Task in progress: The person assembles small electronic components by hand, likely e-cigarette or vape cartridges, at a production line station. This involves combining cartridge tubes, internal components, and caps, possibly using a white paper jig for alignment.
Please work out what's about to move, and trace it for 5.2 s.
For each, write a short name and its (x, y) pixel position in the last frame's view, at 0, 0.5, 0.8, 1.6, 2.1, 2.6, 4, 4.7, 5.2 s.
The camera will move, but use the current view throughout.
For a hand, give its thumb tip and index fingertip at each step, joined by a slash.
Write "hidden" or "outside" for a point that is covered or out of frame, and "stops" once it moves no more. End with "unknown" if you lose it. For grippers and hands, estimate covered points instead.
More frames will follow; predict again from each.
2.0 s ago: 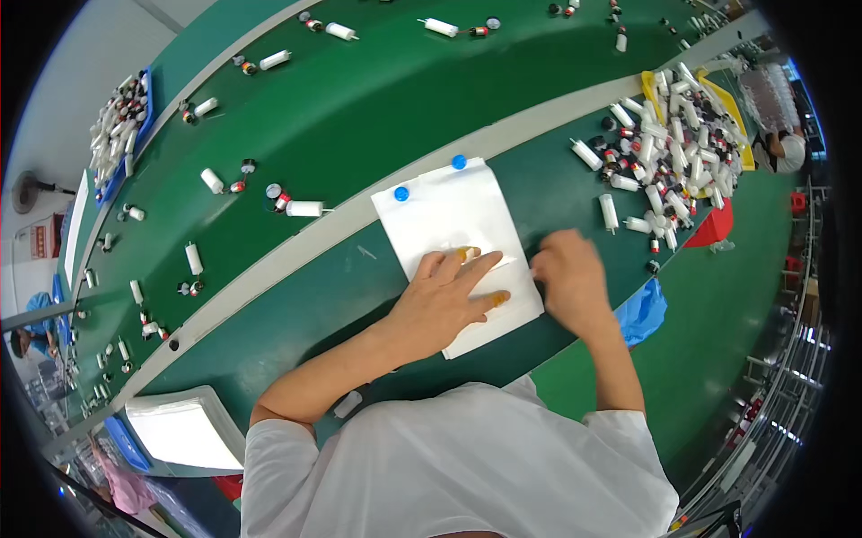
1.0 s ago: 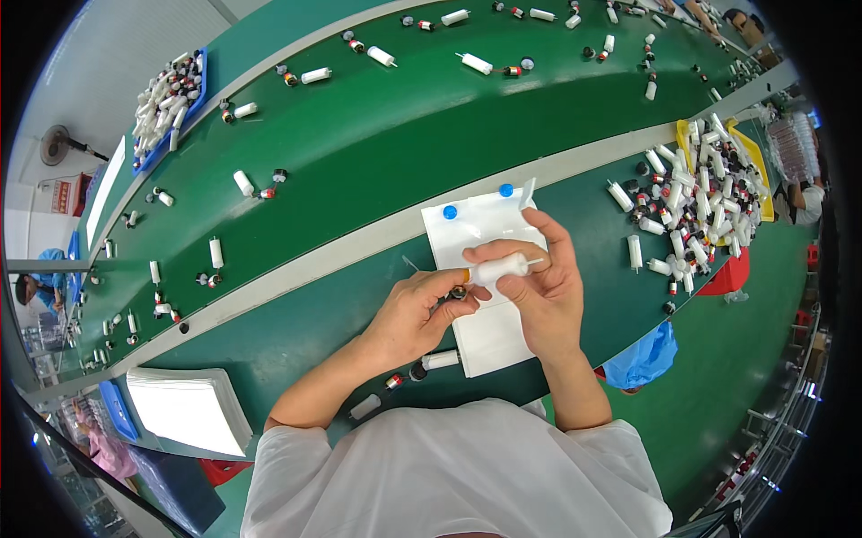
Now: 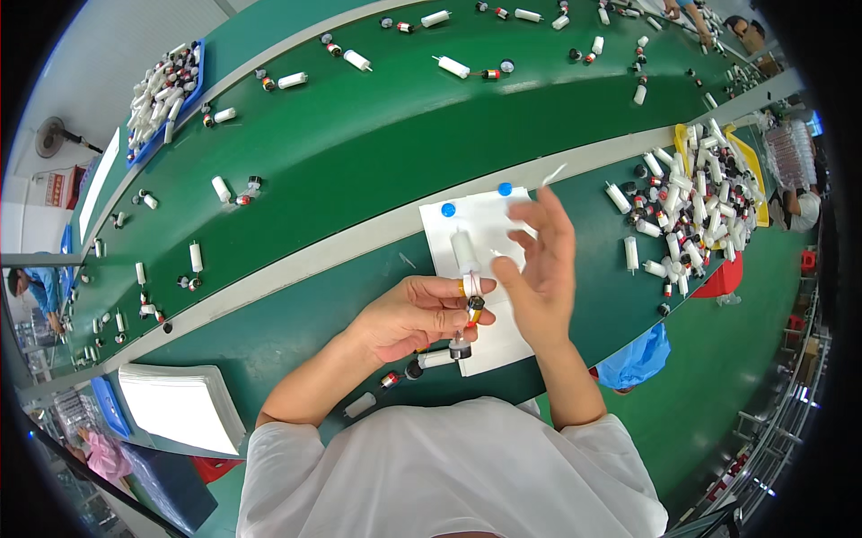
white tube cartridge assembly: (467, 276) (467, 247) (487, 280) (249, 205) stops
white tube cartridge assembly: (230, 194) (230, 194) (230, 194) (317, 194) (522, 291) (532, 281) (552, 233) (533, 285) (410, 126)
white tube cartridge assembly: (465, 69) (465, 69) (465, 69) (465, 69) (465, 69) (465, 69) (465, 69) (465, 69) (395, 85)
small white sticker strip: (554, 174) (477, 287) hidden hidden hidden hidden hidden hidden hidden
left hand: (466, 319)/(492, 293) (467, 304)/(487, 266) (480, 312)/(484, 300) (323, 224)/(323, 202) (482, 286)/(468, 258) (482, 283)/(489, 258) (526, 287)/(533, 270) (536, 303)/(535, 297) (400, 125)/(396, 101)
right hand: (499, 256)/(534, 202) (480, 296)/(490, 292) (479, 314)/(487, 298) (461, 298)/(446, 297) (495, 293)/(501, 272) (513, 292)/(511, 275) (550, 295)/(550, 302) (531, 297)/(544, 292) (564, 269)/(570, 271)

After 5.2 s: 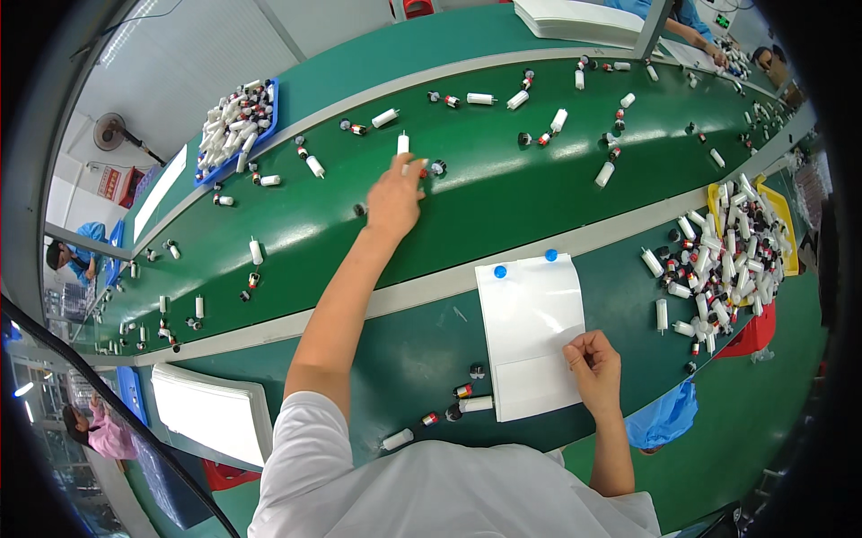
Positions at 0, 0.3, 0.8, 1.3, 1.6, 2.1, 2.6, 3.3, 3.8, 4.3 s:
white tube cartridge assembly: (408, 153) (480, 193) (591, 323) (590, 337) (579, 329) (567, 294) (574, 285) (590, 282) (493, 291) (334, 257)
left hand: (416, 192)/(412, 167) (477, 205)/(478, 196) (534, 342)/(539, 313) (532, 352)/(539, 324) (527, 380)/(545, 363) (542, 343)/(551, 324) (549, 338)/(556, 321) (560, 348)/(570, 322) (473, 313)/(473, 302) (402, 201)/(406, 177)
right hand: (568, 347)/(574, 349) (563, 347)/(563, 349) (582, 334)/(574, 332) (545, 363)/(555, 350) (569, 347)/(576, 317) (580, 362)/(578, 350) (581, 362)/(585, 354) (563, 343)/(570, 343) (570, 356)/(580, 349) (589, 358)/(591, 341)

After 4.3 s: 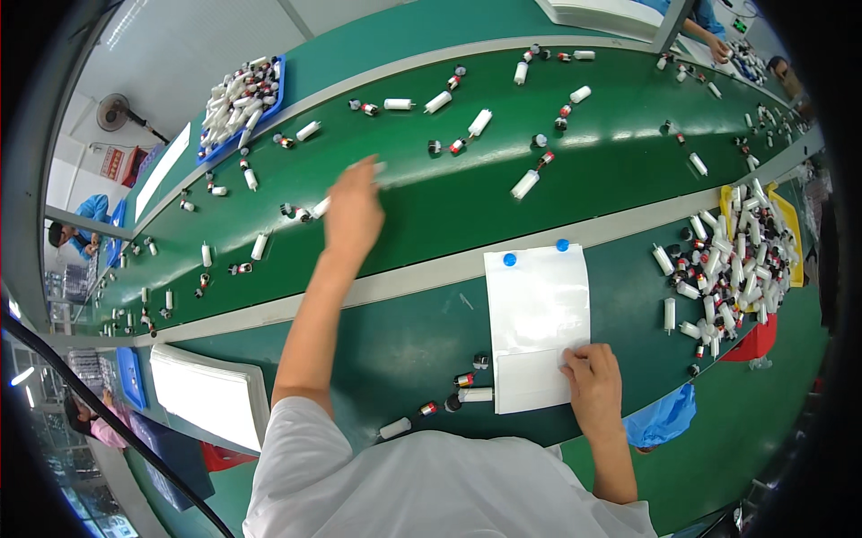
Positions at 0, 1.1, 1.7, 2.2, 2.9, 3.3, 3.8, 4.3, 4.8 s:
white tube cartridge assembly: (471, 130) (543, 376) (543, 395) (577, 360) (563, 338) (560, 321) (558, 340) (340, 207) (284, 219)
white tube cartridge assembly: (532, 176) (532, 176) (532, 176) (532, 176) (532, 176) (532, 176) (532, 176) (532, 176) (474, 208)
small white sticker strip: hidden hidden (619, 349) (608, 316) (606, 297) (547, 352) hidden hidden hidden
left hand: (368, 189)/(371, 163) (505, 371)/(523, 364) (514, 379)/(534, 379) (539, 362)/(542, 346) (539, 357)/(557, 351) (535, 352)/(551, 330) (525, 362)/(541, 353) (347, 244)/(342, 205) (438, 219)/(445, 196)
right hand: (569, 370)/(574, 353) (565, 385)/(567, 375) (618, 365)/(627, 360) (558, 367)/(597, 319) (571, 342)/(592, 316) (561, 358)/(548, 363) (536, 360)/(536, 355) (592, 344)/(596, 330) (579, 363)/(582, 356)

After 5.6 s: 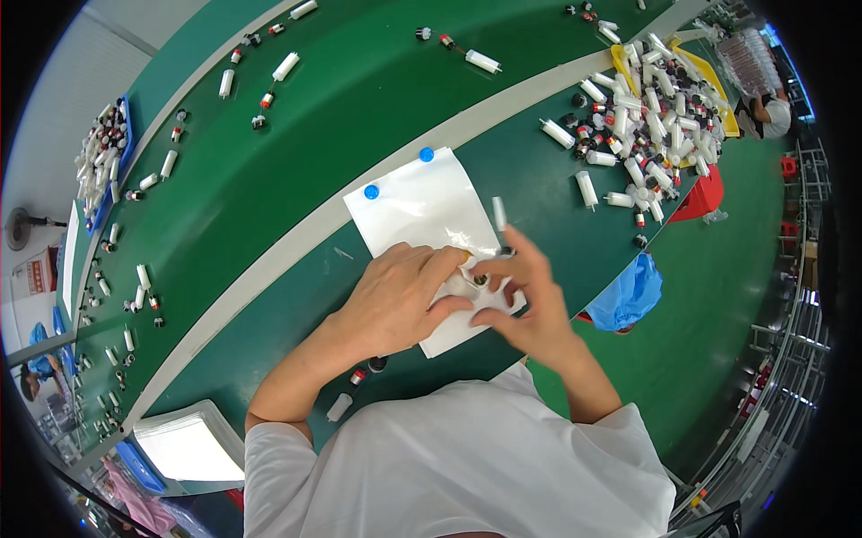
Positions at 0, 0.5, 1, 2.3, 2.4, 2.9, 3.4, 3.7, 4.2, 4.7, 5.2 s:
white tube cartridge assembly: (477, 278) (465, 255) (466, 250) (259, 172) (217, 207) (202, 233) stops
white tube cartridge assembly: (279, 77) (279, 77) (279, 77) (279, 77) (279, 77) (266, 94) (453, 206) (491, 219) (504, 190) (462, 170) (490, 219)
small white sticker strip: (498, 213) (479, 179) (474, 181) hidden hidden hidden hidden hidden hidden hidden hidden
small white sticker strip: hidden hidden hidden hidden hidden hidden (557, 149) (508, 160) (547, 129) (473, 239) hidden
left hand: (453, 303)/(453, 267) (441, 272)/(431, 251) (432, 263)/(435, 237) (282, 224)/(262, 207) (222, 240)/(201, 214) (235, 135)/(232, 122) (437, 260)/(435, 231) (474, 267)/(470, 248) (478, 247)/(488, 234) (469, 244)/(478, 213) (472, 254)/(495, 244)
right hand: (480, 303)/(509, 229) (460, 268)/(490, 192) (467, 265)/(487, 188) (504, 266)/(498, 238) (508, 270)/(501, 246) (509, 271)/(506, 261) (520, 233)/(542, 168) (511, 235)/(514, 169) (503, 221)/(540, 143) (486, 240)/(488, 241) (492, 252)/(499, 236)

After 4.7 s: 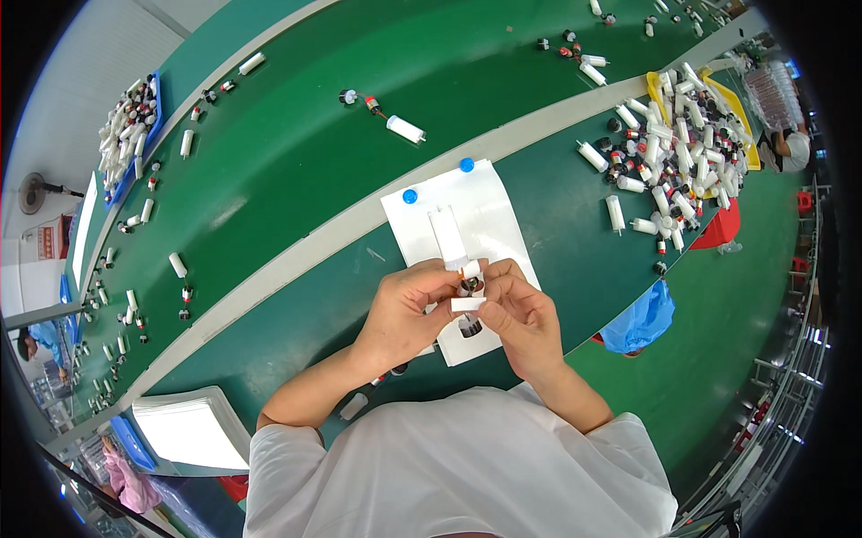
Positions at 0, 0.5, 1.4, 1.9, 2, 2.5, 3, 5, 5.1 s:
white tube cartridge assembly: (455, 256) (486, 311) (235, 211) stops
white tube cartridge assembly: (395, 122) (395, 122) (393, 130) (529, 234) (517, 296) (551, 237) (550, 214) (317, 181) (317, 181)
white tube cartridge assembly: (586, 69) (586, 69) (586, 69) (586, 69) (586, 69) (586, 69) (586, 69) (496, 103) (468, 113)
small white sticker strip: hidden hidden hidden hidden hidden (576, 189) (540, 183) hidden hidden
left hand: (463, 307)/(476, 274) (465, 318)/(490, 313) (347, 125)/(366, 109) (477, 239)/(491, 215) (485, 289)/(509, 268) (496, 265)/(490, 250) (507, 269)/(521, 258) (473, 102)/(474, 89) (447, 112)/(448, 98)
right hand: (481, 311)/(483, 310) (487, 316)/(496, 299) (519, 283)/(515, 265) (529, 284)/(525, 271) (539, 283)/(535, 271) (527, 274)/(553, 210) (529, 240)/(538, 202) (538, 265)/(533, 254) (569, 243)/(569, 226)

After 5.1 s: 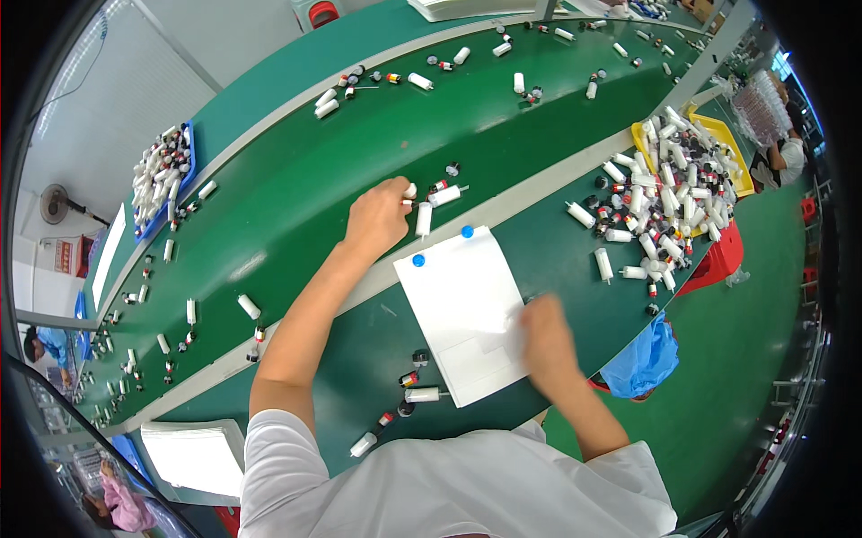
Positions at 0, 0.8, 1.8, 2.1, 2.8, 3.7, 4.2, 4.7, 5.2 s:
white tube cartridge assembly: (420, 213) (431, 320) (421, 299) (431, 304) (252, 267) (236, 289) stops
white tube cartridge assembly: (443, 194) (443, 194) (443, 194) (443, 194) (443, 194) (465, 277) (432, 274) (471, 292) (461, 278)
small white sticker strip: hidden (465, 259) (464, 336) (457, 341) hidden hidden hidden hidden hidden
left hand: (407, 209)/(406, 196) (432, 329)/(432, 316) (454, 342)/(461, 325) (460, 351)/(466, 321) (275, 284)/(266, 260) (465, 296)/(463, 280) (453, 313)/(460, 297) (470, 336)/(474, 327) (461, 328)/(464, 312)
right hand: (527, 331)/(526, 316) (456, 342)/(468, 270) (478, 335)/(478, 340) (468, 336)/(470, 340) (480, 344)/(475, 330) (490, 349)/(481, 338) (485, 344)/(486, 336) (524, 316)/(525, 307) (487, 339)/(495, 280)

